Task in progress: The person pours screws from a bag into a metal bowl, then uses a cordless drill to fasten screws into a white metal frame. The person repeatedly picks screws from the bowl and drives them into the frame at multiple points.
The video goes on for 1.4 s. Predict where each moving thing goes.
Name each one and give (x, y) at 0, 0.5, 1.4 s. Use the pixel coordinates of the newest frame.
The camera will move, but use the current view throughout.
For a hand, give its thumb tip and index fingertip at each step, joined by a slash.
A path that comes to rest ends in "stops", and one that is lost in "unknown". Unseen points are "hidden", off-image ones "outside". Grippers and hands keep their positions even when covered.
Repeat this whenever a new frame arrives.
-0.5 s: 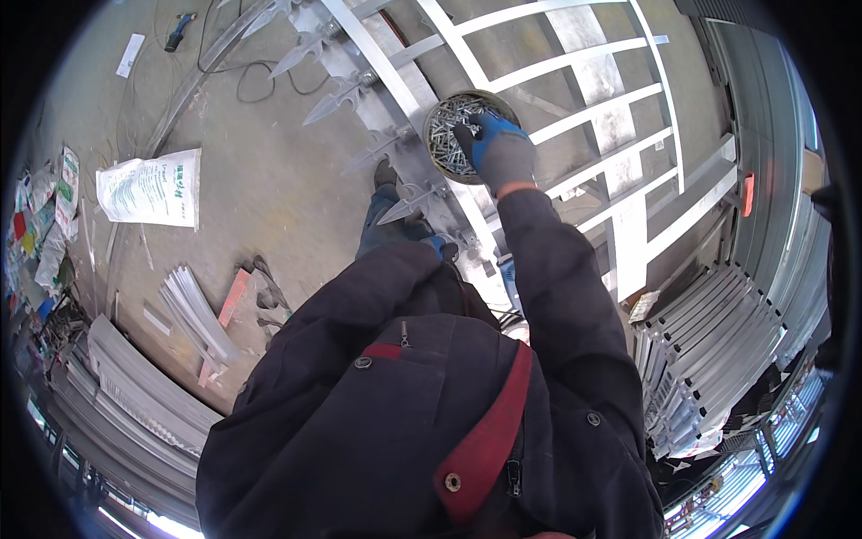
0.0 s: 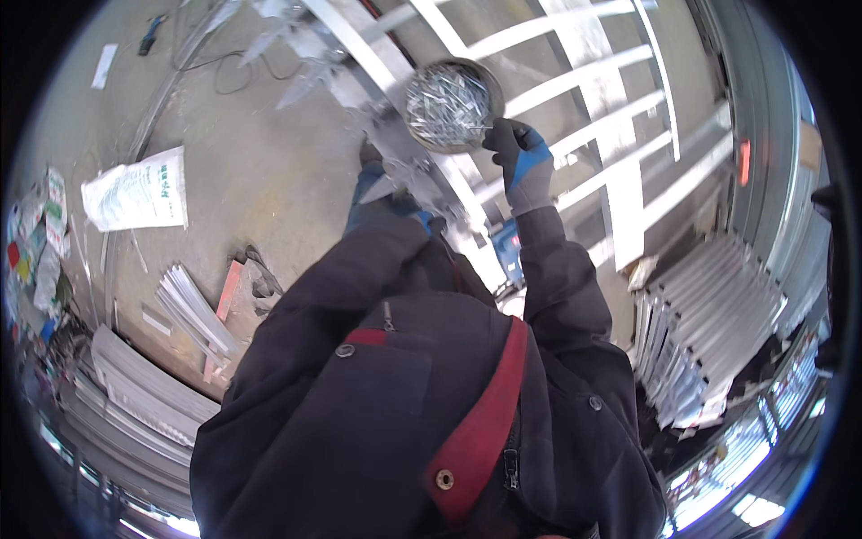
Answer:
small silver screw: (481, 128) (464, 213) hidden
right hand: (497, 127)/(495, 129) (472, 215)/(475, 216) (457, 214)/(465, 209)

